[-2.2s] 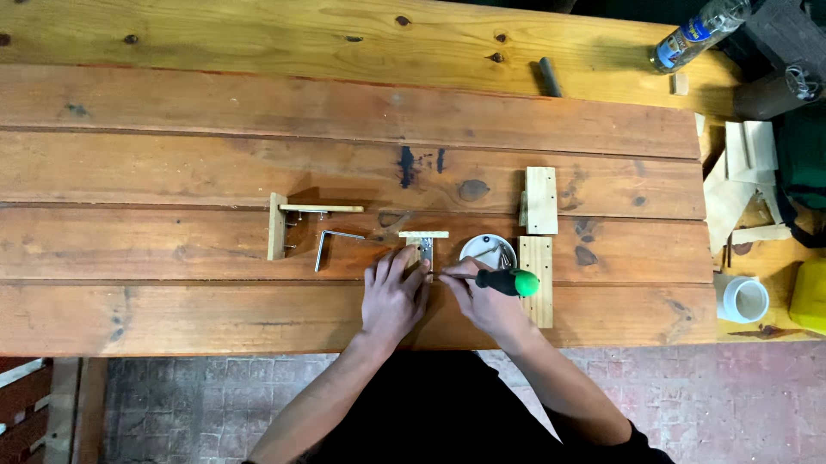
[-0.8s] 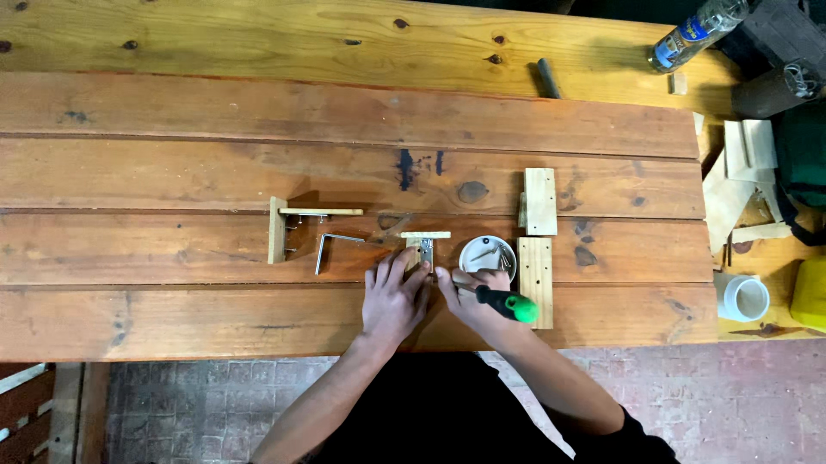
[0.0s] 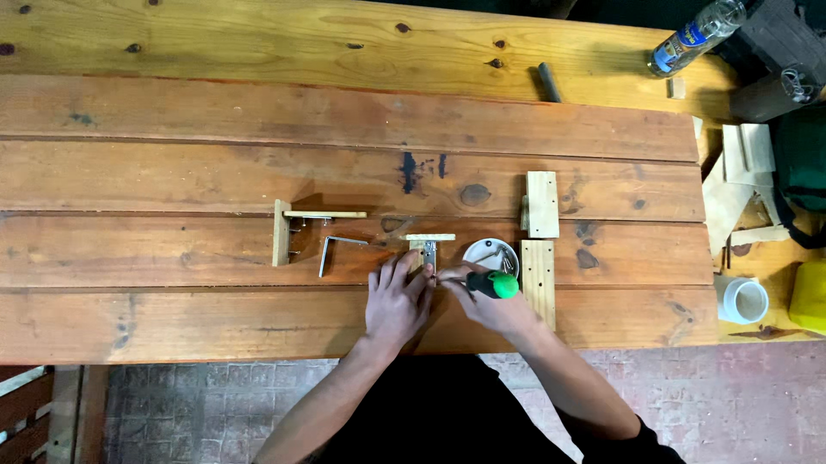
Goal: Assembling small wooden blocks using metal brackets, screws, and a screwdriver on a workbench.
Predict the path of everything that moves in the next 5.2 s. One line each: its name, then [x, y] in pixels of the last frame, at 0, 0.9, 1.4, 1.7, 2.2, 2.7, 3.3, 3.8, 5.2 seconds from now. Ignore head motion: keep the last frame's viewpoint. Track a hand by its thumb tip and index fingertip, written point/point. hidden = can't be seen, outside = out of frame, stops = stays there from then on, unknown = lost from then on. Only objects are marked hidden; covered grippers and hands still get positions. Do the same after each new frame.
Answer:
green and black screwdriver: [479, 281] [482, 227] [441, 244] [447, 242] [447, 242] [447, 242] [447, 242] [447, 242] [503, 268]
right hand: [444, 281]/[440, 274] [454, 280]/[457, 274] [438, 297]/[449, 295] [476, 275]/[476, 275] [469, 275]/[474, 278] [443, 258]/[442, 263] [443, 260]/[449, 265] [445, 259]/[457, 259] [459, 263]/[460, 260]

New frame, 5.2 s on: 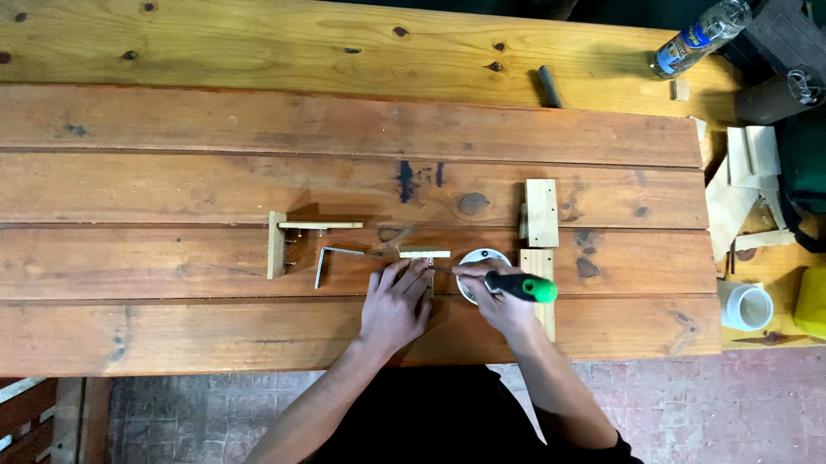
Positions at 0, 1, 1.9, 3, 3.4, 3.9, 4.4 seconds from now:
green and black screwdriver: [501, 281] [497, 272] [474, 275] [463, 263] [481, 262] [492, 286] [482, 277]
right hand: [457, 275]/[458, 272] [454, 270]/[454, 267] [442, 270]/[438, 275] [436, 266]/[448, 270] [440, 263]/[450, 262] [449, 280]/[441, 280] [440, 272]/[440, 272]

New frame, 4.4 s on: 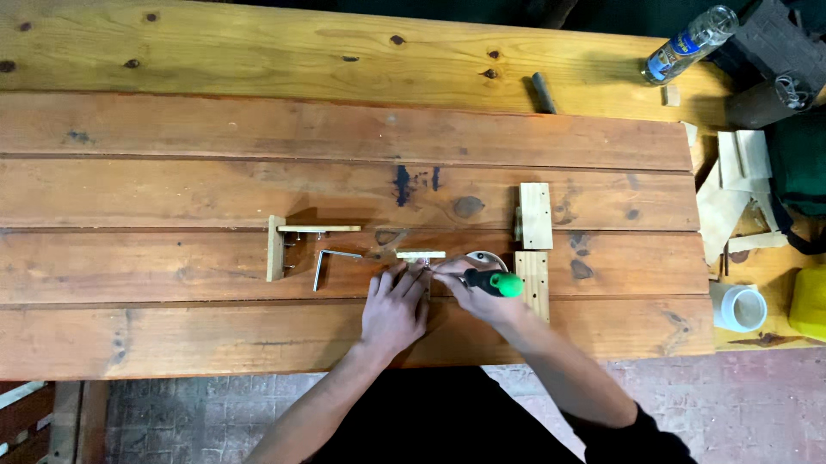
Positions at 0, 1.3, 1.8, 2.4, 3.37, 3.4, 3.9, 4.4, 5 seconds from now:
green and black screwdriver: [478, 278] [441, 241] stops
L-shaped wooden assembly with bracket: [421, 260] [420, 269] [431, 251] [435, 275] [374, 262] [367, 259] [319, 239] [315, 241] [328, 242]
left hand: [424, 293]/[429, 275] [436, 302]/[397, 269] [408, 301]/[390, 278] [407, 312]/[401, 284] [351, 306]/[347, 286] [342, 304]/[339, 283] [301, 287]/[290, 266] [295, 286]/[295, 268] [338, 300]/[327, 274]
right hand: [436, 274]/[436, 274] [446, 288]/[452, 276] [491, 245]/[476, 241] [499, 295]/[482, 265] [402, 281]/[398, 263] [395, 278]/[389, 258] [340, 243]/[317, 228] [328, 242]/[316, 234] [366, 267]/[366, 254]

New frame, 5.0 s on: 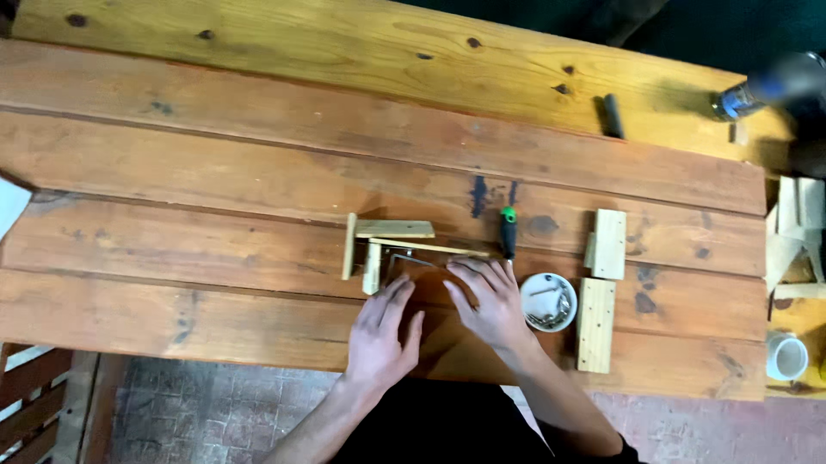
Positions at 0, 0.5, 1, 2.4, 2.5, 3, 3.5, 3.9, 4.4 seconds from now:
short drilled wooden board: [609, 244] [609, 244] [624, 249] [522, 313] [509, 313] [491, 311] [464, 314] [462, 331] [462, 331]
long drilled wooden board: [595, 325] [609, 322] [628, 329] [524, 308] [511, 309] [492, 310] [497, 316] stops
metal L-bracket: [396, 259] [396, 259] [396, 259] [396, 259] [396, 259] [396, 259] [396, 259] [407, 259] [426, 279]
metal L-bracket: [392, 256] [392, 256] [392, 256] [392, 256] [392, 256] [392, 256] [392, 256] [402, 258] [406, 270]
left hand: [419, 310]/[412, 284] [595, 313]/[589, 283] [633, 294]/[624, 259] [515, 356]/[514, 326] [503, 350]/[500, 321] [482, 348]/[479, 317] [426, 335]/[417, 309] [412, 322]/[400, 295] [411, 318]/[405, 296]
right hand: [447, 280]/[450, 267] [590, 287]/[607, 272] [629, 278]/[645, 262] [535, 348]/[542, 335] [522, 345]/[529, 331] [499, 343]/[506, 326] [472, 324]/[471, 316] [431, 271]/[430, 260] [447, 278]/[448, 276]

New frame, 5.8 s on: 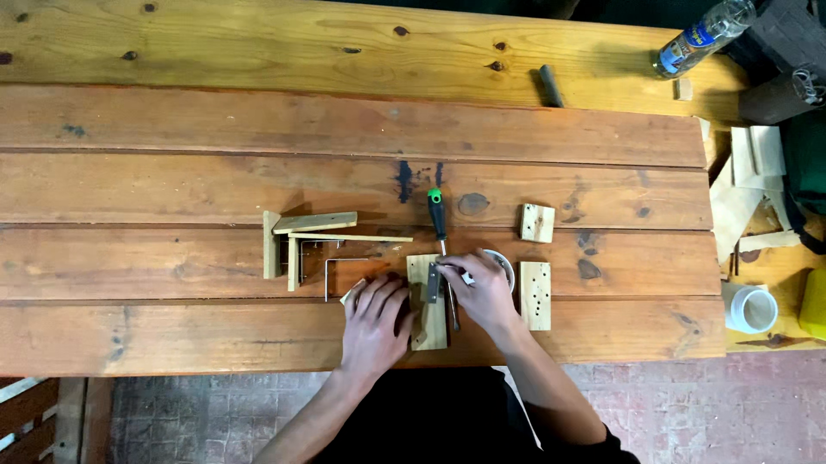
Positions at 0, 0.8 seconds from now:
short drilled wooden board: [368, 307] [382, 329]
metal L-bracket: [435, 273] [418, 265]
left hand: [413, 310]/[408, 290] [396, 313]/[393, 296]
right hand: [440, 267]/[440, 263] [415, 257]/[420, 250]

